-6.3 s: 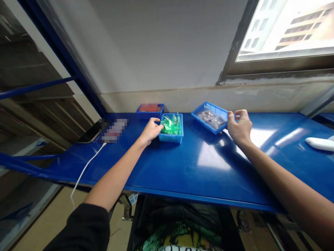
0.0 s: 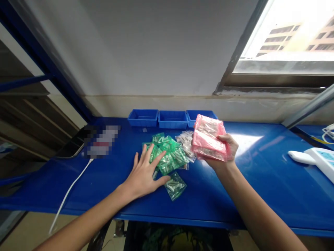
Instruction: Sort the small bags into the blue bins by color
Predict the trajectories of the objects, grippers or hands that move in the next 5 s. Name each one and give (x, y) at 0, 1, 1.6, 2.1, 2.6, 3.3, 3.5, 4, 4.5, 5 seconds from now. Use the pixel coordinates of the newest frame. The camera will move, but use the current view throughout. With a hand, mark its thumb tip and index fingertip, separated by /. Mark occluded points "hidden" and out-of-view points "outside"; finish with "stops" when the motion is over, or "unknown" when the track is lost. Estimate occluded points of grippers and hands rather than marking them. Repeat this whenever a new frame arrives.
stack of red bags: (210, 138) (130, 148) (139, 145) (139, 145) (142, 147) (163, 140) (154, 141) stops
pile of green bags: (168, 153) (181, 144) (181, 144) (181, 144) (181, 144) (192, 180) (198, 215) stops
pile of clear bags: (187, 144) (187, 144) (187, 144) (187, 144) (205, 140) (214, 179) (239, 223) stops
small red bag: hidden hidden hidden hidden hidden hidden hidden hidden (159, 141) (165, 147)
right hand: (218, 135)/(211, 124) (130, 168)/(118, 143) (179, 149)/(175, 131) (201, 140)/(197, 130) (200, 138)/(199, 127) (189, 149)/(186, 138) (190, 146)/(188, 138) (182, 139)/(181, 134) (177, 148)/(176, 139) (171, 152)/(172, 144)

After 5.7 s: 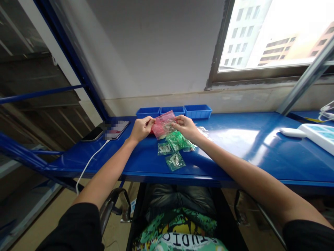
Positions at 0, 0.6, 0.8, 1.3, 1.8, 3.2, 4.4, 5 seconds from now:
small red bag: (163, 124) (164, 120) (160, 116) (155, 113) (152, 112) hidden hidden hidden
left hand: (155, 120)/(154, 125) (160, 119)/(159, 116) (161, 117)/(160, 117) unknown
right hand: (170, 124)/(172, 121) (171, 120)/(173, 119) (169, 118)/(171, 117) (173, 119)/(173, 123) (174, 122)/(174, 125) (161, 119)/(159, 120) (176, 123)/(175, 125) (177, 126)/(176, 127)

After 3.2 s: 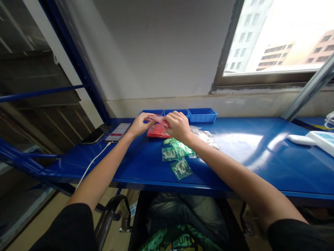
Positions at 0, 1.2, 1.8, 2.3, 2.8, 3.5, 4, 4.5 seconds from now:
small red bag: (158, 121) hidden hidden (148, 115) hidden hidden hidden hidden
small red bag: hidden hidden hidden (168, 128) (168, 123) (139, 107) (146, 111) (152, 114)
right hand: (166, 123)/(164, 124) (181, 128)/(180, 129) (182, 130)/(180, 131) (173, 137)/(171, 124) (180, 125)/(173, 122) (177, 130)/(173, 127) (178, 130)/(175, 128) (178, 132)/(175, 130)

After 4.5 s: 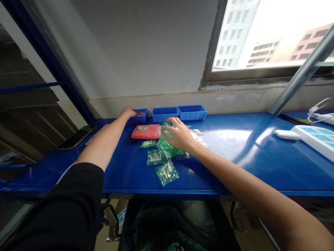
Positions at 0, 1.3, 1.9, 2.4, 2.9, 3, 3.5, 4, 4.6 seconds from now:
small red bag: (139, 114) (132, 117) (132, 117) hidden hidden hidden hidden hidden hidden
small red bag: hidden (140, 137) (140, 139) (131, 128) (134, 115) stops
left hand: (139, 115)/(135, 113) (146, 131)/(146, 131) (139, 113)/(151, 122) (139, 120)/(139, 113) (134, 115)/(130, 112) (133, 116)/(128, 111) unknown
right hand: (165, 132)/(162, 130) (162, 138)/(158, 126) (170, 128)/(159, 125) (160, 138)/(155, 133) (162, 136)/(161, 133) (163, 135)/(162, 133) (161, 139)/(160, 136) stops

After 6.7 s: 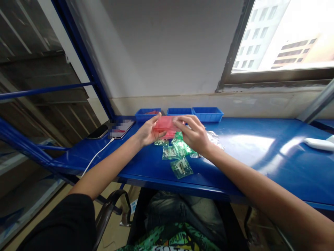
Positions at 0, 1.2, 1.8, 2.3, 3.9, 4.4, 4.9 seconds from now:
small red bag: (166, 124) (144, 104) (149, 111) (154, 112) (154, 112) hidden hidden
small red bag: hidden hidden hidden hidden (147, 103) (152, 107) (155, 111)
left hand: (162, 114)/(169, 120) (147, 105)/(145, 103) (151, 110)/(148, 108) unknown
right hand: (184, 127)/(171, 124) (178, 125)/(178, 123) (177, 126)/(176, 125) (177, 127)/(175, 127) (177, 125)/(178, 124) (177, 127)/(177, 127) (177, 129)/(175, 129)

